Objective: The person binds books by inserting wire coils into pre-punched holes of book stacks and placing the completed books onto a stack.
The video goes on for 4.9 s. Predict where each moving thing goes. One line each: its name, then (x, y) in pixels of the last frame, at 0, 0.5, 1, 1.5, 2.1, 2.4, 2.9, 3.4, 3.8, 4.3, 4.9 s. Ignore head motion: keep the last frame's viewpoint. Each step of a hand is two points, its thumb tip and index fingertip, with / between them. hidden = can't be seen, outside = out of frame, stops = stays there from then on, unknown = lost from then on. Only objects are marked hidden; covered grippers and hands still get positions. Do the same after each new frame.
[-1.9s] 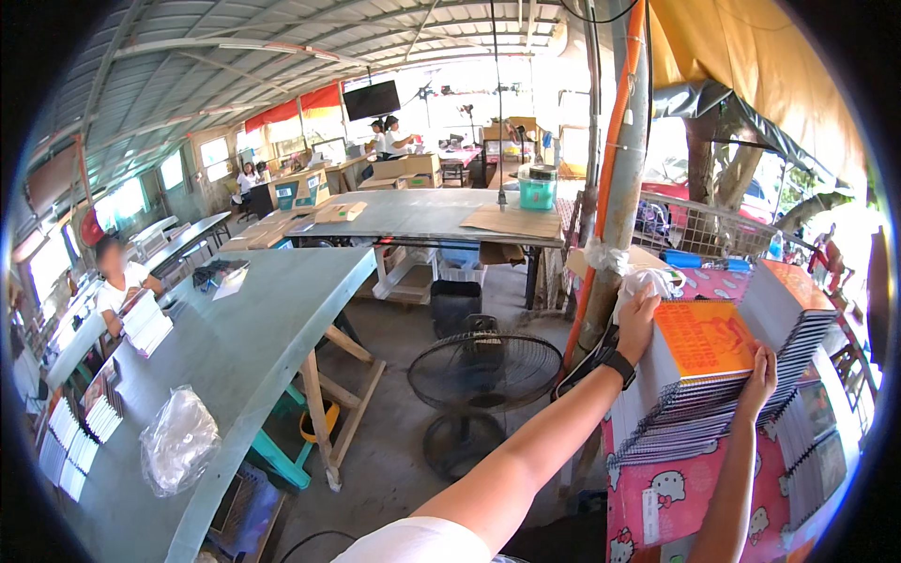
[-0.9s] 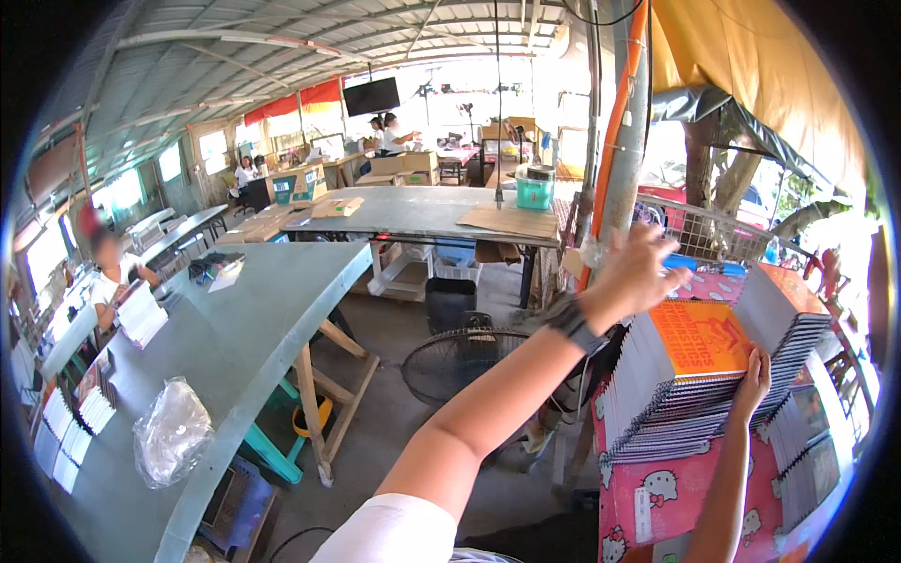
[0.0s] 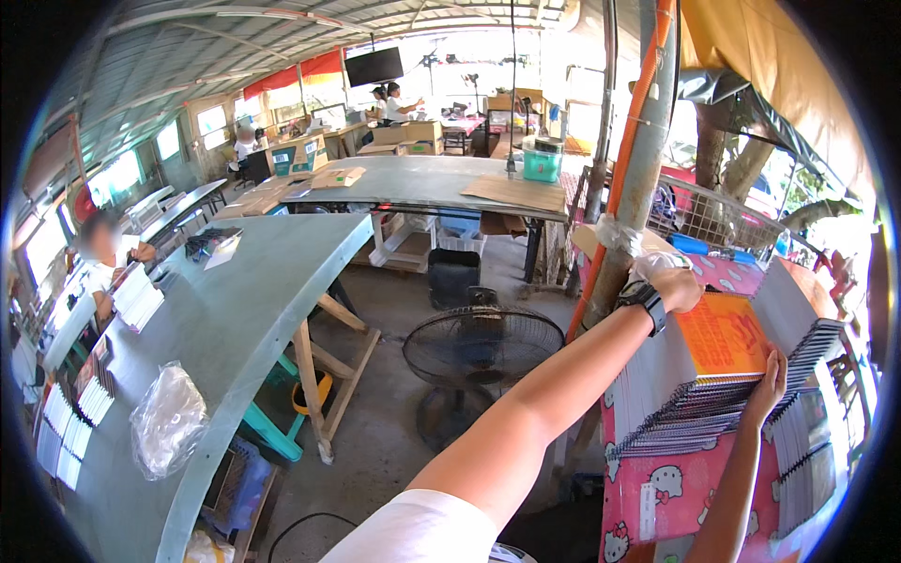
left hand: (701, 290)/(689, 293) (694, 288)/(690, 289) (700, 286)/(693, 273) outside outside (715, 297)/(712, 277) (681, 280)/(686, 285) (675, 281)/(672, 296) (671, 281)/(671, 297) (666, 266)/(664, 249) (690, 544)/(705, 537)
right hand: (775, 354)/(769, 346) (774, 354)/(767, 345) (775, 354)/(767, 346) (771, 355)/(764, 346) (774, 356)/(768, 345) (778, 356)/(771, 347) (778, 357)/(770, 348) (780, 355)/(774, 347) (778, 358)/(773, 347) (798, 380)/(801, 368) unknown

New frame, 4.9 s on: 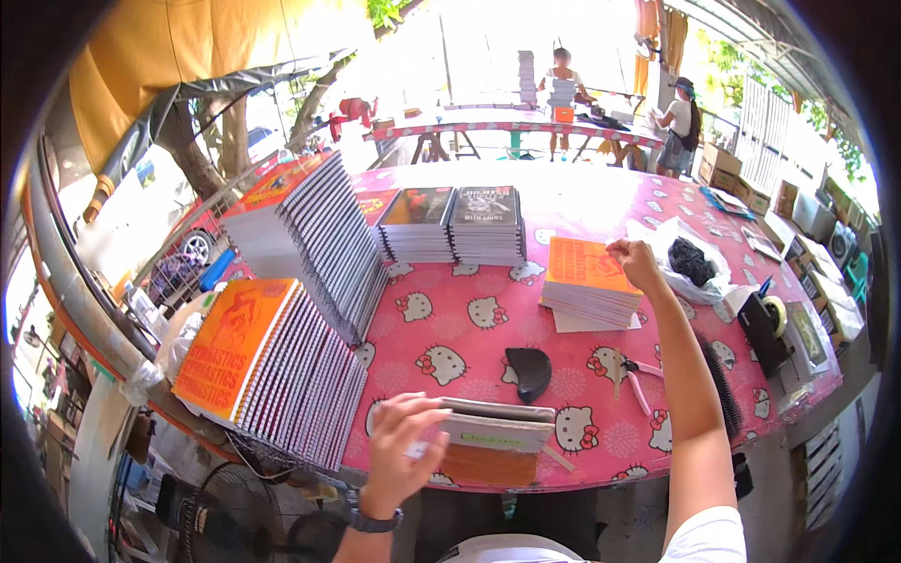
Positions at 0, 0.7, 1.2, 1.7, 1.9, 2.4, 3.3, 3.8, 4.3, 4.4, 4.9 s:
orange gymnastics book: (591, 265) (579, 272) (577, 239) (499, 349) (513, 387) (485, 402) (485, 412) (475, 402) (463, 408) (463, 405) (452, 401)
black spiral coil: hidden hidden hidden hidden hidden hidden hidden (699, 378) (578, 410) (581, 410) (568, 416)
left hand: (444, 432)/(441, 415) (503, 436)/(496, 405) (505, 438)/(498, 397) (443, 368)/(429, 355) (451, 385)/(439, 371) (430, 400)/(425, 383) (409, 371)/(421, 368) (547, 422)/(502, 356) (553, 415)/(542, 389) (550, 417)/(542, 388) (537, 420)/(533, 411)
right hand: (615, 250)/(612, 247) (582, 252)/(597, 260) (580, 216)/(583, 210) (562, 365)/(589, 305) (568, 414)/(574, 389) (551, 440)/(557, 415) (682, 381)/(693, 374) (690, 353)/(687, 340) (565, 416)/(558, 396) (562, 414)/(558, 400) (562, 420)/(551, 407)

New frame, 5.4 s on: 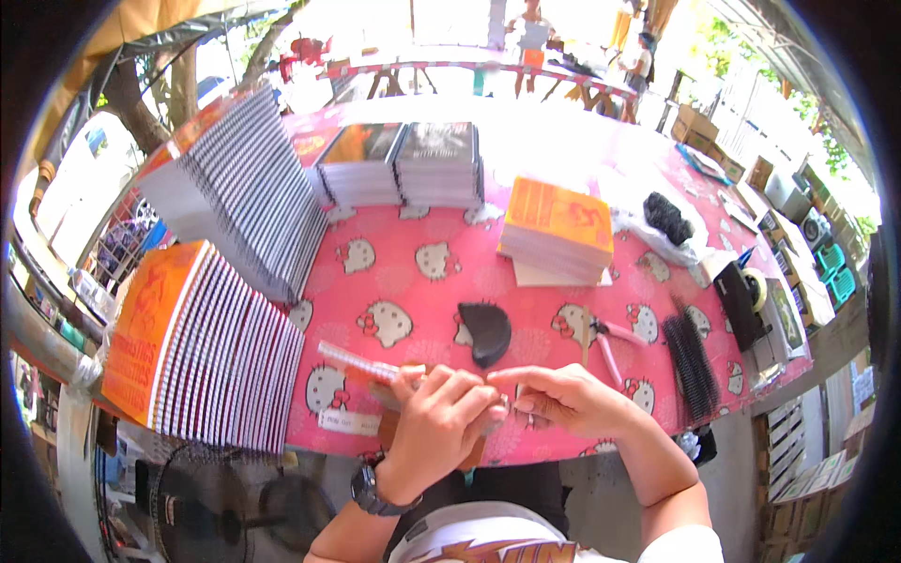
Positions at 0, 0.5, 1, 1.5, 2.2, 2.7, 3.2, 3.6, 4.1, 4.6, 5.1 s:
orange gymnastics book: (391, 376) (394, 377) (392, 377) (411, 385) (404, 381) (421, 385) (435, 387) (426, 393) (432, 390) (424, 390) (434, 387)
black spiral coil: (528, 410) (556, 415) (561, 407) (549, 442) (571, 413) (555, 436) (499, 402) (528, 420) (509, 405) (475, 399) (479, 394)
curved black rubber pad: (484, 332) (485, 344) (516, 372) (533, 378) (519, 357) (508, 394) (498, 372) (477, 383) (459, 371) (445, 371) (439, 359)
left hand: (499, 410)/(492, 400) (502, 411)/(492, 396) (499, 406)/(489, 387) (473, 407)/(447, 398) (496, 414)/(488, 396) (462, 409)/(448, 393) (472, 405)/(452, 381) (443, 401)/(419, 376) (448, 399)/(408, 341) (390, 385)/(323, 327) (389, 374)/(347, 328)
right hand: (523, 403)/(498, 368) (498, 374)/(472, 334) (533, 382)/(501, 356) (539, 388)/(507, 374) (553, 360)/(502, 349) (519, 402)/(490, 382) (498, 378)/(489, 360) (484, 390)/(459, 371) (463, 385)/(450, 360) (467, 359)/(439, 354) (456, 371)/(439, 355)

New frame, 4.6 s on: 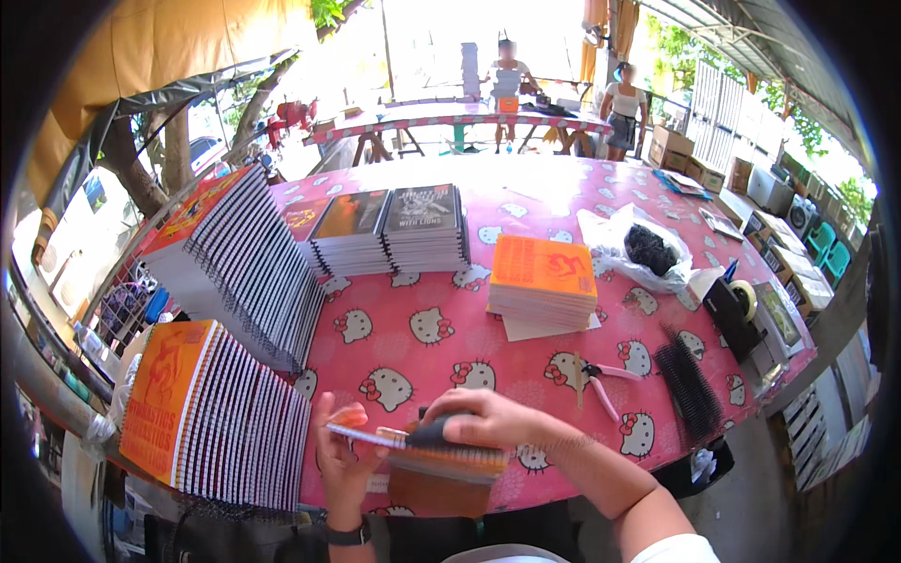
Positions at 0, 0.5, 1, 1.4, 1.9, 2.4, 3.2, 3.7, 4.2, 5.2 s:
orange gymnastics book: (422, 450) (421, 451) (421, 449) (425, 454) (430, 453) (452, 476) (95, 435) (152, 405) (151, 411) (162, 397)
black spiral coil: (472, 455) (456, 456) (445, 450) (445, 455) (430, 449) (463, 463) (115, 526) (183, 427) (179, 425) (186, 409)
curved black rubber pad: (439, 432) (435, 421) (422, 406) (405, 415) (401, 406) (452, 398) stops
left hand: (391, 448)/(324, 400) (390, 439)/(347, 399) (374, 430)/(351, 402) (373, 433)/(354, 403) (372, 433)/(356, 405) (446, 437)/(438, 425) (142, 483)/(116, 438) (116, 425)/(123, 407) (114, 432)/(122, 413) (156, 560)/(103, 527)
right hand: (457, 420)/(434, 417) (448, 432)/(434, 418) (425, 411)/(422, 396) (421, 411)/(396, 410) (407, 407)/(405, 393) (442, 447)/(453, 419) (275, 205)/(255, 186) (216, 303)/(216, 305) (215, 306)/(212, 308) (546, 300)/(543, 282)

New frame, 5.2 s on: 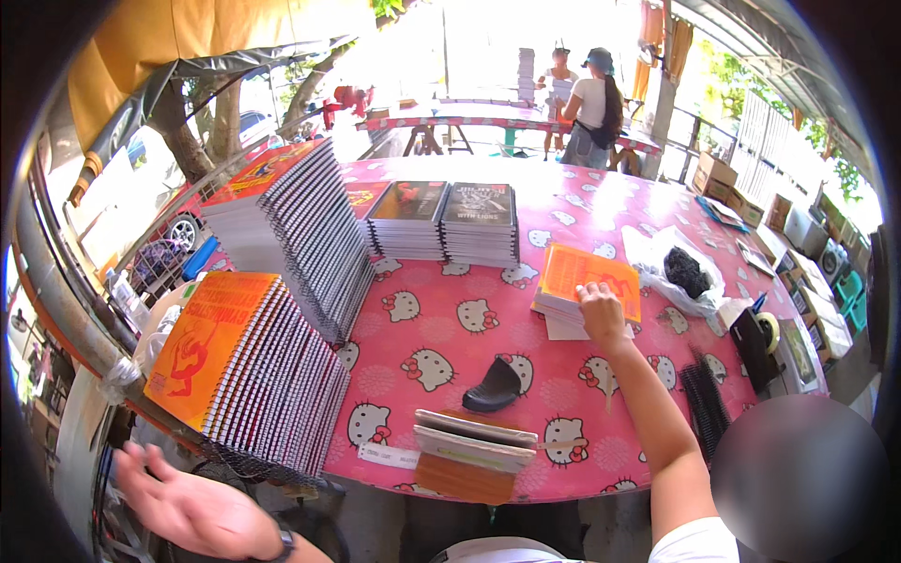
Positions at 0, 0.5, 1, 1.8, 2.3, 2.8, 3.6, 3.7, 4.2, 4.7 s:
orange gymnastics book: (591, 280) (459, 405) (494, 423) (495, 420) (469, 425) (464, 430) (449, 429) (452, 426) (438, 423) (437, 422)
black spiral coil: hidden hidden hidden hidden hidden (706, 403) (583, 447) (576, 447) (558, 440) (559, 447)
left hand: (173, 503)/(118, 462) (389, 407)/(409, 384) (406, 418)/(404, 382) (421, 411)/(405, 374) (375, 399)/(378, 382) (358, 397)/(377, 383) (536, 447)/(527, 425) (539, 450)/(532, 423) (519, 451)/(520, 443) (520, 449)/(521, 442)
right hand: (587, 307)/(586, 290) (501, 485)/(486, 438) (550, 455)/(549, 446) (549, 458)/(550, 442) (485, 492)/(510, 421) (681, 403)/(691, 397) (574, 451)/(563, 428) (560, 455)/(549, 433) (548, 451)/(540, 435) (548, 455)/(537, 438)

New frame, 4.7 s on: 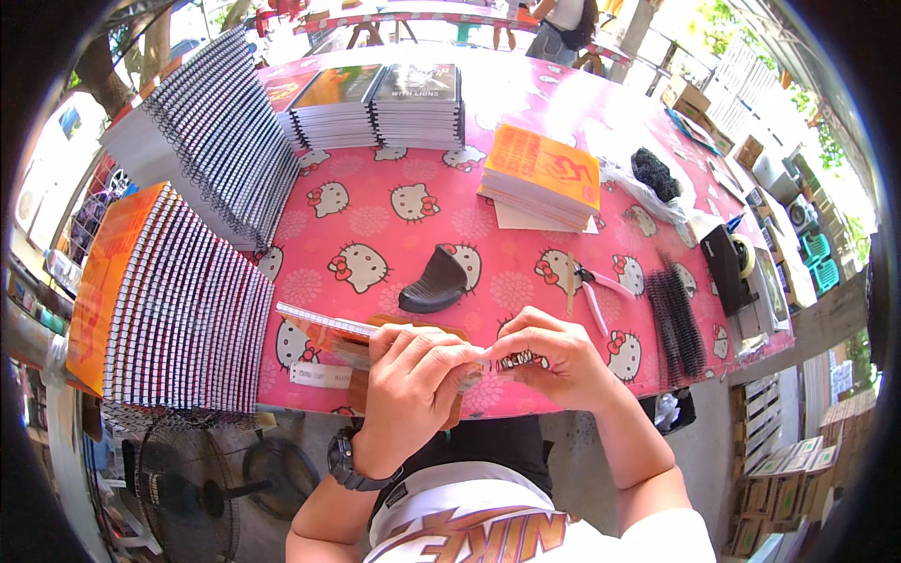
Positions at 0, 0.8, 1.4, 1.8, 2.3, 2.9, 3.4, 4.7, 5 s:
orange gymnastics book: (366, 334) (363, 341) (361, 336) (385, 337) (390, 339) (400, 345) (393, 343) (408, 345) (409, 341)
black spiral coil: (521, 360) (537, 366) (548, 391) (551, 357) (548, 363) (525, 354) (490, 357) (442, 345) (442, 337)
curved black rubber pad: (434, 283) (428, 294) (456, 312) (498, 313) (509, 329) (453, 312) (431, 302) (360, 317) (356, 294)
left hand: (473, 363)/(472, 356) (478, 357)/(479, 352) (488, 363)/(477, 357) (459, 359)/(441, 341) (458, 358)/(443, 341) (432, 360)/(403, 304) (412, 351)/(373, 286) (344, 329)/(318, 287) (350, 329)/(318, 284)
right hand: (507, 370)/(492, 349) (431, 316)/(422, 265) (453, 340)/(453, 291) (529, 308)/(474, 313) (550, 332)/(494, 328) (451, 315)/(444, 303) (439, 317)/(419, 291) (397, 325)/(373, 304) (393, 298)/(376, 283)

